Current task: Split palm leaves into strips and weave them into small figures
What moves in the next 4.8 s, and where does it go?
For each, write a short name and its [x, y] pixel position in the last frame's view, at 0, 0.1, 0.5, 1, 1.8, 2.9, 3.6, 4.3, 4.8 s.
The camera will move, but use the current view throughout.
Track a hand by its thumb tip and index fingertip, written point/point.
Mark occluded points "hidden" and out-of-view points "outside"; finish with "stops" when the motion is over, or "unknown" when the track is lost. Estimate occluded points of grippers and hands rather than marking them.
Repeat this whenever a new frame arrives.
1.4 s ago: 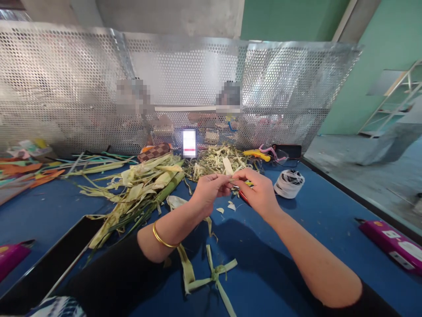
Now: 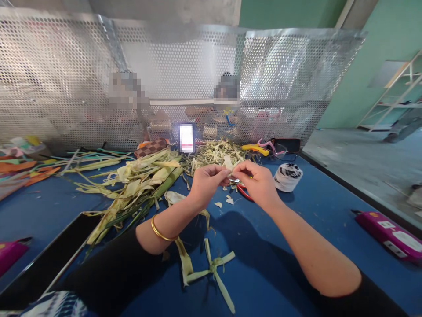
right hand: [233, 173]/[235, 177] [234, 173]/[236, 176] [233, 173]/[236, 174] [232, 174]/[233, 175] [235, 171]/[238, 172] [234, 172]/[238, 166] [234, 172]/[235, 174] [234, 170]/[236, 167] [231, 174]/[234, 177]

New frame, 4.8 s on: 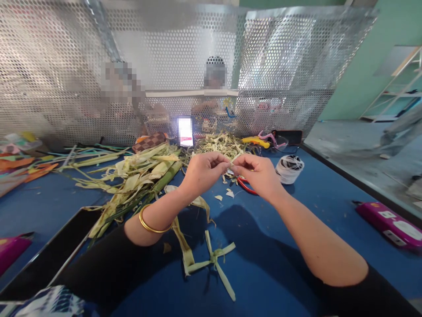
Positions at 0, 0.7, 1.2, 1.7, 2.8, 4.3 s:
scissors with red and yellow handles: [243, 182] [243, 182] [247, 178] [243, 174] [227, 173] [237, 162]
small folded pale leaf piece: [231, 165] [230, 164] [221, 163] [218, 160] [204, 149] [223, 162]
left hand: [231, 164]/[231, 167] [233, 164]/[228, 168] [224, 161]/[220, 167] [220, 159]/[217, 162] [203, 150]/[204, 151] [223, 158]/[220, 163]
right hand: [230, 167]/[233, 170] [228, 165]/[232, 170] [251, 175]/[248, 173] [254, 180]/[244, 165] [225, 181]/[227, 165] [226, 170]/[233, 156]

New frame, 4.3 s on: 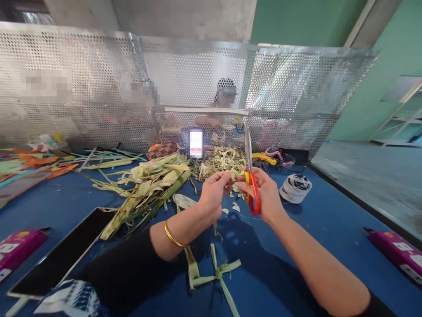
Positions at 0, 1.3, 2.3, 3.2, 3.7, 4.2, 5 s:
scissors with red and yellow handles: [251, 178] [256, 181] [253, 181] [250, 182] [243, 187] stops
small folded pale leaf piece: [234, 176] [244, 185] [239, 181] [228, 167] [221, 162] stops
left hand: [234, 172]/[230, 177] [243, 186]/[242, 186] [237, 184]/[237, 184] [228, 163]/[228, 168] [220, 162]/[222, 165] stops
right hand: [236, 184]/[243, 170] [244, 186]/[242, 180] [238, 182]/[245, 172] [236, 186]/[242, 172] [232, 190]/[233, 181] stops

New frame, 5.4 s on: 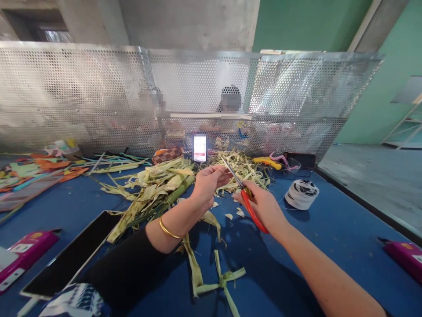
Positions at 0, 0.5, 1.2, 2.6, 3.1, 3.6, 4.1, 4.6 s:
scissors with red and yellow handles: [246, 194] [253, 191] [228, 189] [234, 193] stops
small folded pale leaf piece: [226, 169] [228, 171] [222, 213] [225, 222] [226, 209] [232, 216] [231, 218] [225, 215]
white thread spool: [301, 194] [301, 194] [301, 194] [301, 194] [304, 195] [298, 201] [283, 196] [294, 203]
left hand: [225, 168]/[227, 171] [227, 169]/[226, 172] [223, 213]/[221, 215] [227, 222]/[221, 223] [224, 208]/[224, 212] [234, 214]/[236, 221] [231, 216]/[231, 223] [225, 213]/[224, 217]
right hand: [235, 194]/[237, 191] [243, 190]/[246, 188] [234, 194]/[229, 186] [259, 221]/[259, 219] [252, 217]/[251, 219] [235, 239]/[237, 244] [266, 192]/[278, 192] [280, 187]/[286, 181]

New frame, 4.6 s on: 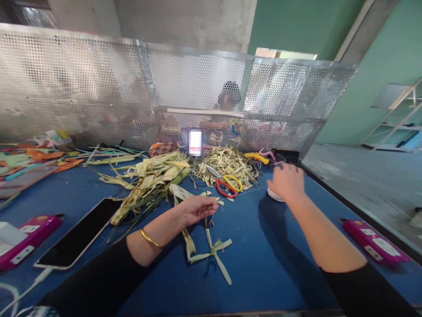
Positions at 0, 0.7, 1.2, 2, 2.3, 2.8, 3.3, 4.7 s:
scissors with red and yellow handles: [225, 182] [245, 173] [293, 230] [269, 219] [272, 217] [278, 220] [284, 223] [284, 223]
small folded pale leaf piece: [217, 200] [217, 201] [218, 199] [218, 200] [218, 198] [209, 190] [205, 184] [217, 197]
left hand: [218, 199]/[216, 201] [216, 199]/[216, 202] [217, 200]/[216, 202] [217, 201]/[217, 203] [218, 201]/[215, 201] [209, 191]/[207, 191] [204, 185]/[203, 186] [217, 197]/[215, 198]
right hand: [265, 177]/[271, 173] [238, 172]/[237, 171] [283, 223]/[277, 225] [265, 219]/[265, 218] [273, 220]/[273, 216] [220, 192]/[222, 186] [208, 186]/[202, 183] [238, 196]/[238, 201]

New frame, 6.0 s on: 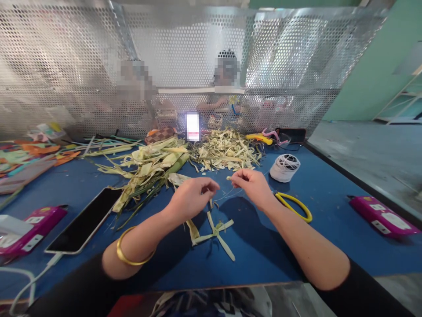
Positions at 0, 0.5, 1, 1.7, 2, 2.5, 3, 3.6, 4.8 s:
small folded pale leaf piece: [229, 178] [232, 173] [220, 197] [223, 193] [219, 199] stops
cross-shaped woven leaf figure: [216, 232] [219, 201] [216, 192] [216, 189] [216, 197] [217, 196] [219, 196] stops
left hand: [213, 194]/[219, 195] [224, 199]/[217, 208] [214, 184]/[215, 187] [213, 178]/[213, 191] [218, 190]/[219, 196] [220, 191]/[218, 195] [222, 192]/[221, 198] [225, 197]/[224, 200] [219, 199]/[222, 201]
right hand: [229, 178]/[232, 183] [233, 174]/[234, 178] [221, 194]/[227, 199] [223, 191]/[229, 196] [221, 198]/[226, 202] [220, 194]/[223, 198] [218, 195]/[224, 199] [220, 194]/[226, 200] [223, 194]/[225, 197]

